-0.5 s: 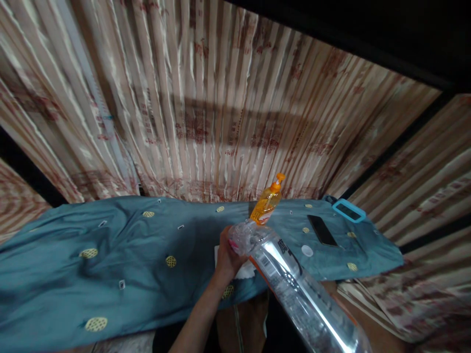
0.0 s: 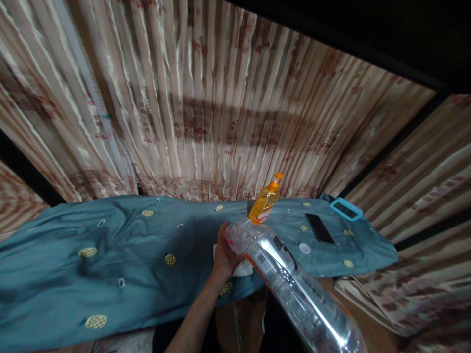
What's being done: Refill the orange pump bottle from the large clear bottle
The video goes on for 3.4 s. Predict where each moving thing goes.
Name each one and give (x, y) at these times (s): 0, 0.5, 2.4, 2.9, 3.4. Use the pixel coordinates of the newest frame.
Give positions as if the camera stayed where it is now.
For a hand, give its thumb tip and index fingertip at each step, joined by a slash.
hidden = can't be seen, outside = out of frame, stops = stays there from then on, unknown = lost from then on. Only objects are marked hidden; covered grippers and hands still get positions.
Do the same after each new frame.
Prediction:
left hand: (248, 252)/(227, 224) (243, 255)/(230, 236) (242, 257)/(231, 241) stops

